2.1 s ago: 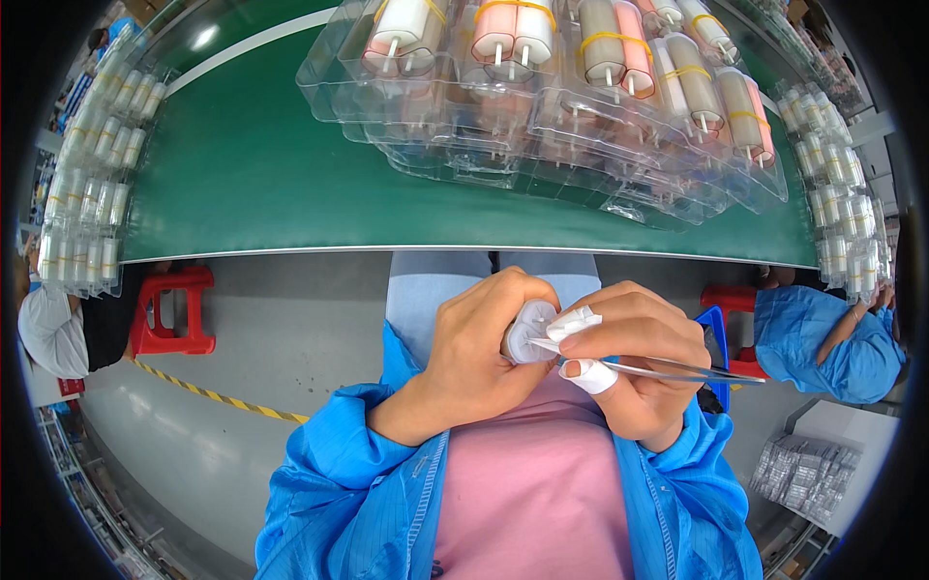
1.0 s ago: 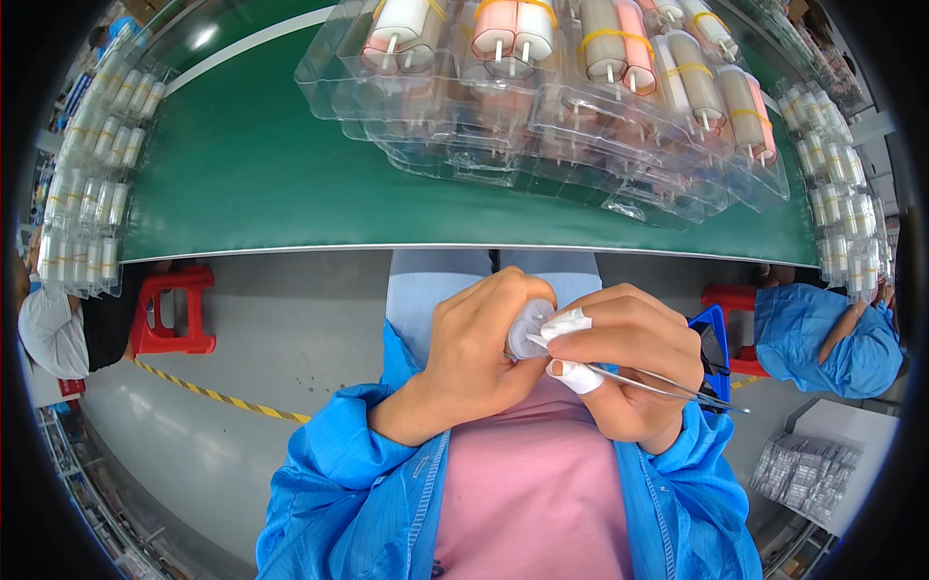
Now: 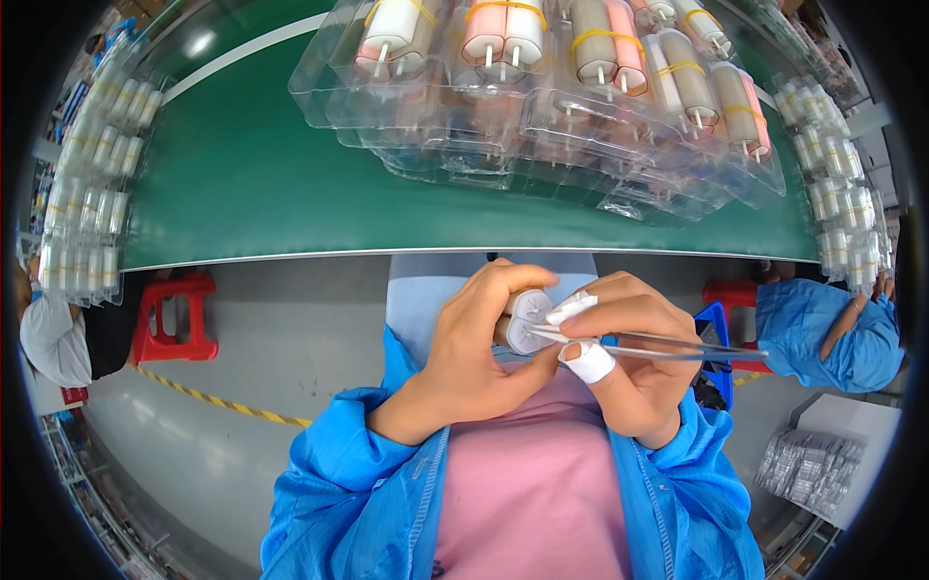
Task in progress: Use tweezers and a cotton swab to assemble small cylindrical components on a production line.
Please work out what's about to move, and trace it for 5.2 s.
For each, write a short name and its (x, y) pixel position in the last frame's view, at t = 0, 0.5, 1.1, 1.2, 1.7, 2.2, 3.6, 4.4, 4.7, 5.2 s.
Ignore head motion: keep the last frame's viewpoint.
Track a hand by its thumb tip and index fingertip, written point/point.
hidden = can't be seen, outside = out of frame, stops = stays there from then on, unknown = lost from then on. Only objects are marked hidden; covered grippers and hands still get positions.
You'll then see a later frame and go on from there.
metal tweezers with white tips: (649, 345) (651, 336) (650, 336) (650, 336) (650, 347) (651, 345) (652, 325) (641, 343) (640, 347) (635, 357)
right hand: (561, 349)/(569, 323) (573, 348)/(576, 319) (566, 345)/(570, 316) (566, 343)/(569, 314) (565, 350)/(568, 327) (567, 350)/(572, 323) (578, 335)/(581, 303) (554, 347)/(562, 322) stops

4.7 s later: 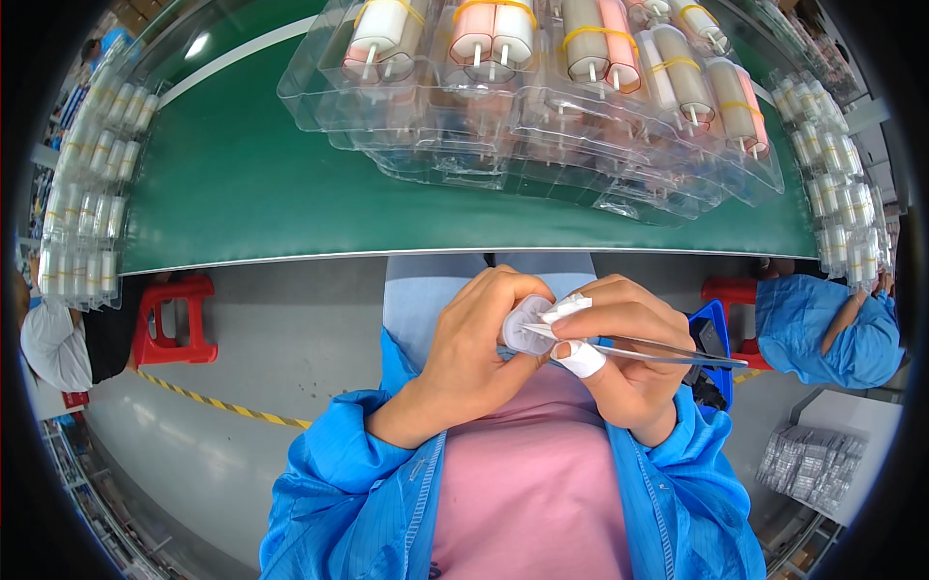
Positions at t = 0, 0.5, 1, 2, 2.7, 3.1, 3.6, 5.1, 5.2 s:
metal tweezers with white tips: (636, 348) (631, 358) (641, 319) (647, 335) (648, 337) (647, 338) (646, 332) (658, 325) (662, 325)
rubber-banded bundle of cylindrical components: (528, 326) (529, 325) (524, 323) (527, 330) (525, 328) (525, 329) (528, 331) (506, 303) (509, 298)
left hand: (551, 343)/(545, 302) (547, 339)/(545, 299) (541, 328)/(539, 296) (567, 335)/(544, 304) (565, 333)/(541, 302) (568, 334)/(542, 303) (544, 325)/(536, 294) (564, 339)/(544, 293) (565, 333)/(550, 291)
right hand: (550, 351)/(557, 326) (548, 350)/(554, 327) (553, 333)/(549, 310) (570, 335)/(573, 306) (568, 330)/(573, 309) (568, 331)/(574, 309) (561, 327)/(559, 308) (577, 336)/(587, 303) (576, 340)/(590, 302)

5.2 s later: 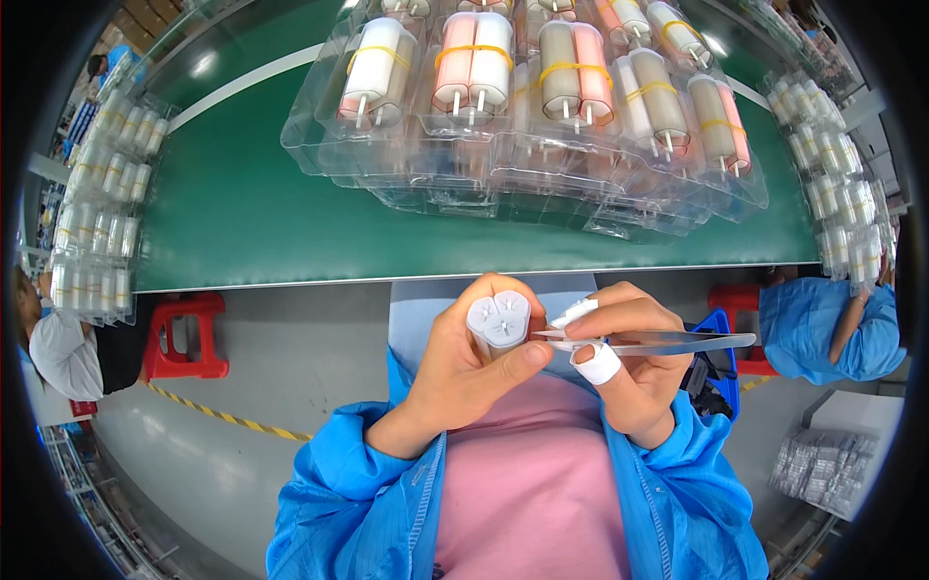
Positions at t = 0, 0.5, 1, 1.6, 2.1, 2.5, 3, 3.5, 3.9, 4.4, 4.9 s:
metal tweezers with white tips: (644, 342) (758, 355) (754, 222) (750, 224) (758, 227) (788, 268) (643, 362) (624, 359) stops
rubber-banded bundle of cylindrical components: (498, 320) (488, 321) outside outside outside hidden hidden hidden hidden hidden hidden
rubber-banded bundle of cylindrical components: hidden outside outside outside outside (210, 197) (514, 336) (517, 341) stops
left hand: (552, 351)/(539, 312) (516, 363)/(506, 275) outside outside outside (276, 291)/(202, 63) (546, 349)/(530, 317) (553, 365)/(530, 320) (558, 358)/(536, 321) stops
right hand: (563, 358)/(574, 322) (720, 370)/(728, 323) (734, 199)/(727, 196) (723, 205)/(722, 202) (738, 206)/(732, 202) (789, 257)/(775, 230) (556, 387)/(563, 343) (534, 378)/(534, 346) (541, 369)/(544, 344) (538, 374)/(543, 344) (544, 366)/(547, 344)

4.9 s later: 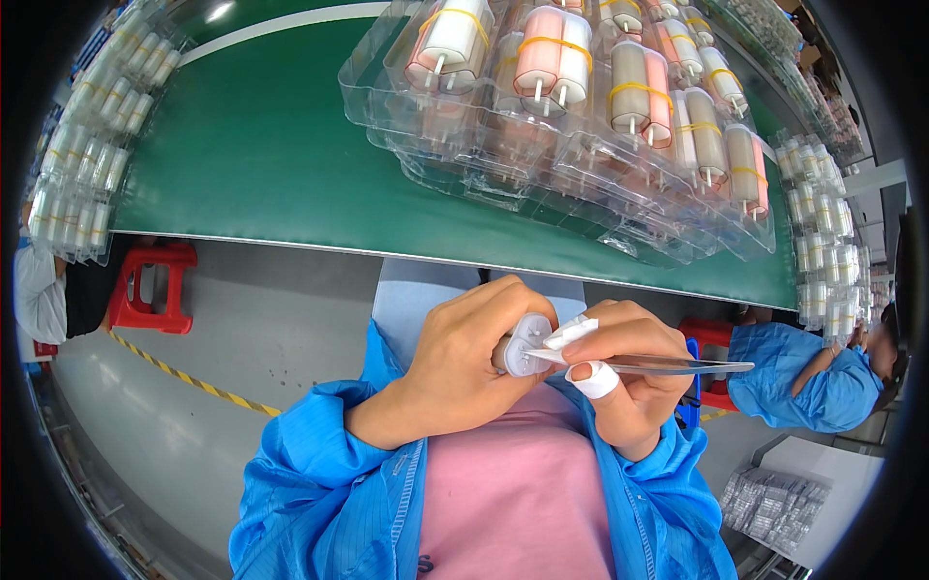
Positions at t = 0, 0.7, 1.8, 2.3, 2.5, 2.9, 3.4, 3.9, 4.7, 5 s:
metal tweezers with white tips: (639, 364) (642, 370) (641, 330) (637, 373) (634, 380) (624, 391) stops
left hand: (557, 361)/(548, 325) (554, 361)/(549, 328) (550, 353)/(543, 319) (549, 364)/(549, 327) (551, 368)/(549, 327) (546, 356)/(544, 321) (550, 364)/(549, 326) (547, 356)/(547, 323) (546, 353)/(545, 321) (540, 347)/(540, 318)
right hand: (560, 366)/(568, 345) (558, 373)/(564, 360) (555, 341)/(552, 321) (547, 373)/(552, 349) (544, 377)/(549, 354) (533, 379)/(539, 354) (540, 385)/(545, 356) (543, 388)/(549, 357) (544, 389)/(548, 360) (540, 386)/(539, 358)

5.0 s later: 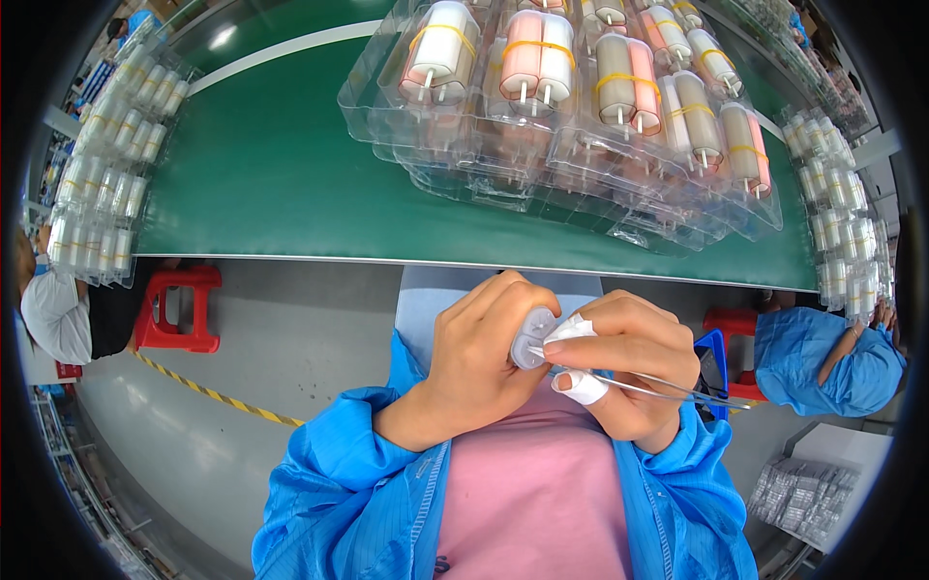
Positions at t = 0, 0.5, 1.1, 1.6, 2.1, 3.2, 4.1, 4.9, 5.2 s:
metal tweezers with white tips: (639, 384) (633, 389) (646, 375) (648, 352) (646, 354) (647, 347) (654, 355) (668, 315) (658, 342)
rubber-banded bundle of cylindrical components: (533, 339) (527, 341) (531, 345) (530, 349) (532, 348) (534, 342) (532, 346) (537, 320) (533, 337)
left hand: (555, 344)/(552, 314) (562, 349)/(552, 320) (553, 336)/(548, 312) (570, 351)/(553, 324) (565, 351)/(551, 323) (563, 340)/(550, 316) (569, 352)/(554, 322) (555, 341)/(550, 282) (573, 355)/(551, 307)
right hand: (553, 381)/(549, 351) (550, 383)/(547, 359) (550, 375)/(549, 353) (561, 360)/(576, 325) (561, 356)/(572, 330) (562, 338)/(566, 321) (565, 352)/(576, 326) (597, 328)/(608, 289) (579, 351)/(589, 317)

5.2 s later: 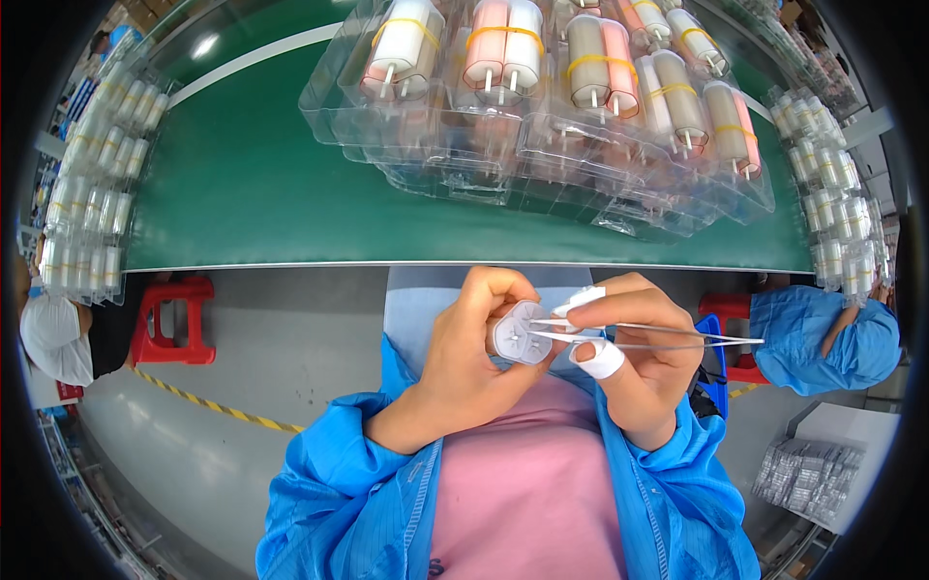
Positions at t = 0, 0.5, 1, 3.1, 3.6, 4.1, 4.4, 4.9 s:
metal tweezers with white tips: (647, 335) (633, 346) (632, 348) (642, 333) (641, 342) stops
left hand: (562, 350)/(535, 302) (551, 345)/(539, 311) (546, 342)/(537, 310) (551, 341)/(537, 309) (557, 345)/(541, 314) (559, 341)/(539, 311) (553, 339)/(538, 309) (547, 337)/(535, 313)
right hand: (565, 348)/(574, 311) (545, 357)/(550, 328) (543, 356)/(548, 331) (555, 344)/(556, 319) (556, 348)/(559, 321) (560, 340)/(562, 318) (559, 340)/(565, 317) (561, 342)/(563, 324)

